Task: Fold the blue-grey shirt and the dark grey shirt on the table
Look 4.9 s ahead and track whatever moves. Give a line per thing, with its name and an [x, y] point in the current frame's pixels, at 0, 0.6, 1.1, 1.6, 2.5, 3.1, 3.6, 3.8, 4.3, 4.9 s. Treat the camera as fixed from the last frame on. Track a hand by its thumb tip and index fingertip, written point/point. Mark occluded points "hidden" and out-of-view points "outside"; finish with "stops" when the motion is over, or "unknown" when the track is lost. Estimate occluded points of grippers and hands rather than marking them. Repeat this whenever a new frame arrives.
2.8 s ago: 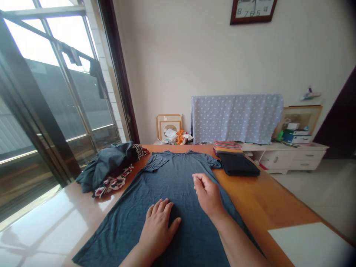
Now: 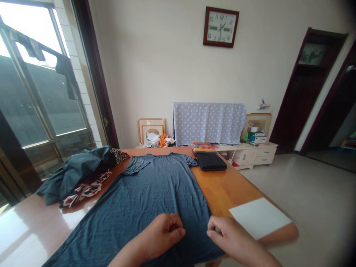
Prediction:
blue-grey T-shirt: [156, 200] [156, 200] [156, 176] [156, 176] [155, 177] [151, 177] [151, 177] [151, 177] [151, 180] [148, 188]
left hand: [183, 233]/[181, 237] [164, 187]/[165, 189] [164, 190]/[165, 189] stops
right hand: [212, 235]/[213, 238] [203, 173]/[204, 177] [193, 161]/[196, 159] [195, 148]/[196, 149] [192, 147]/[195, 151] [185, 158]/[185, 161] unknown

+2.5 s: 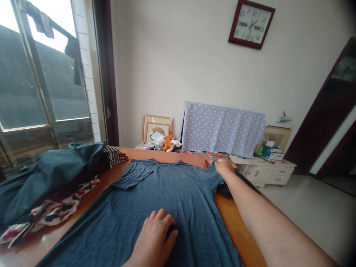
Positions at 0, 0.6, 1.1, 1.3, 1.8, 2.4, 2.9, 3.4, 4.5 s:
blue-grey T-shirt: [161, 204] [156, 205] [156, 205] [156, 205] [153, 205] [148, 225] [148, 225] [148, 225] outside
left hand: [173, 232]/[175, 230] [174, 233]/[175, 230] [173, 233]/[175, 229] [173, 233]/[175, 229] [173, 234]/[175, 230] [174, 235]/[175, 230] [174, 240]/[175, 233] [179, 247]/[176, 237] [52, 226]/[66, 223]
right hand: [212, 160]/[214, 166] [203, 174]/[203, 178] unknown

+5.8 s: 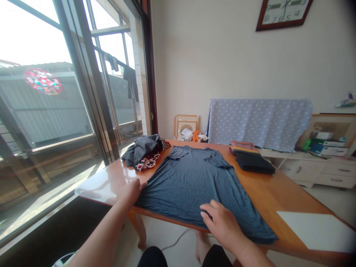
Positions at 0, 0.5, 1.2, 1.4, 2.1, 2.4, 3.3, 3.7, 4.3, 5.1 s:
blue-grey T-shirt: [192, 182] [196, 182] [197, 181] [195, 178] [199, 178] [199, 177] [200, 175] [199, 175] [195, 178] [201, 178]
left hand: [145, 181]/[139, 189] [170, 185]/[167, 188] [188, 189]/[185, 188] [196, 188]/[193, 186] [208, 200]/[202, 188] [212, 197]/[208, 188] [217, 195]/[214, 187] stops
right hand: [206, 213]/[201, 210] [205, 221]/[202, 219] [260, 211]/[263, 215] [261, 211]/[263, 216] [267, 217]/[271, 217] [270, 209]/[273, 214] [237, 170]/[239, 169] [233, 163]/[235, 161] [238, 174]/[240, 174] [260, 200]/[265, 203]

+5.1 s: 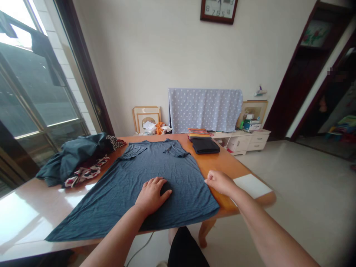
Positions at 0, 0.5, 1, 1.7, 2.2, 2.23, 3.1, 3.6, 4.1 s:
blue-grey T-shirt: [151, 178] [152, 181] [157, 183] [157, 183] [157, 183] [157, 183] [159, 180] [155, 179] [155, 179]
left hand: [170, 191]/[168, 183] [167, 203]/[167, 195] [114, 235]/[117, 223] [120, 248]/[127, 233] [123, 241]/[131, 231] [124, 242]/[132, 231] [129, 237]/[132, 242] [123, 218]/[122, 225] [119, 205]/[109, 217]
right hand: [207, 182]/[211, 183] [213, 204]/[218, 205] [191, 220]/[196, 215] [179, 233]/[181, 231] [178, 223]/[180, 227] [178, 223]/[180, 227] [176, 222]/[178, 228] [187, 209]/[193, 214] [199, 204]/[204, 209]

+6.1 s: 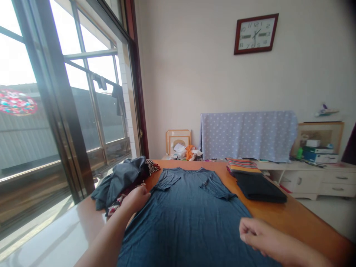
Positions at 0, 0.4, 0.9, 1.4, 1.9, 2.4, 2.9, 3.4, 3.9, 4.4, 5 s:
blue-grey T-shirt: [186, 215] [186, 215] [193, 208] [194, 210] [195, 219] [196, 252] [190, 242] [192, 241] stops
left hand: [149, 194]/[146, 198] [166, 176]/[167, 172] [171, 172]/[170, 165] [172, 173]/[171, 171] [166, 181]/[168, 180] [145, 237]/[149, 233] outside outside/[157, 256] outside outside [128, 261]/[123, 260]
right hand: [245, 238]/[246, 240] [221, 179]/[219, 178] [210, 170]/[214, 167] [210, 174]/[210, 173] [219, 184]/[217, 183] [256, 259]/[248, 253] outside outside outside outside outside

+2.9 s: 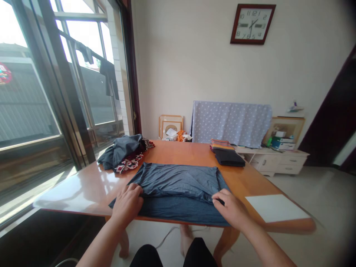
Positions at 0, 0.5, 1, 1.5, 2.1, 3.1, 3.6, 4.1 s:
left hand: [139, 198]/[143, 195] [155, 197]/[156, 187] [149, 204]/[154, 200] [157, 206]/[153, 209] [138, 189]/[134, 190] [144, 162]/[141, 163] unknown
right hand: [217, 201]/[213, 201] [208, 201]/[204, 196] [213, 209]/[208, 203] [211, 220]/[209, 222] [218, 203]/[217, 204] [207, 189]/[205, 190] [217, 174]/[215, 175] [213, 167]/[211, 161]

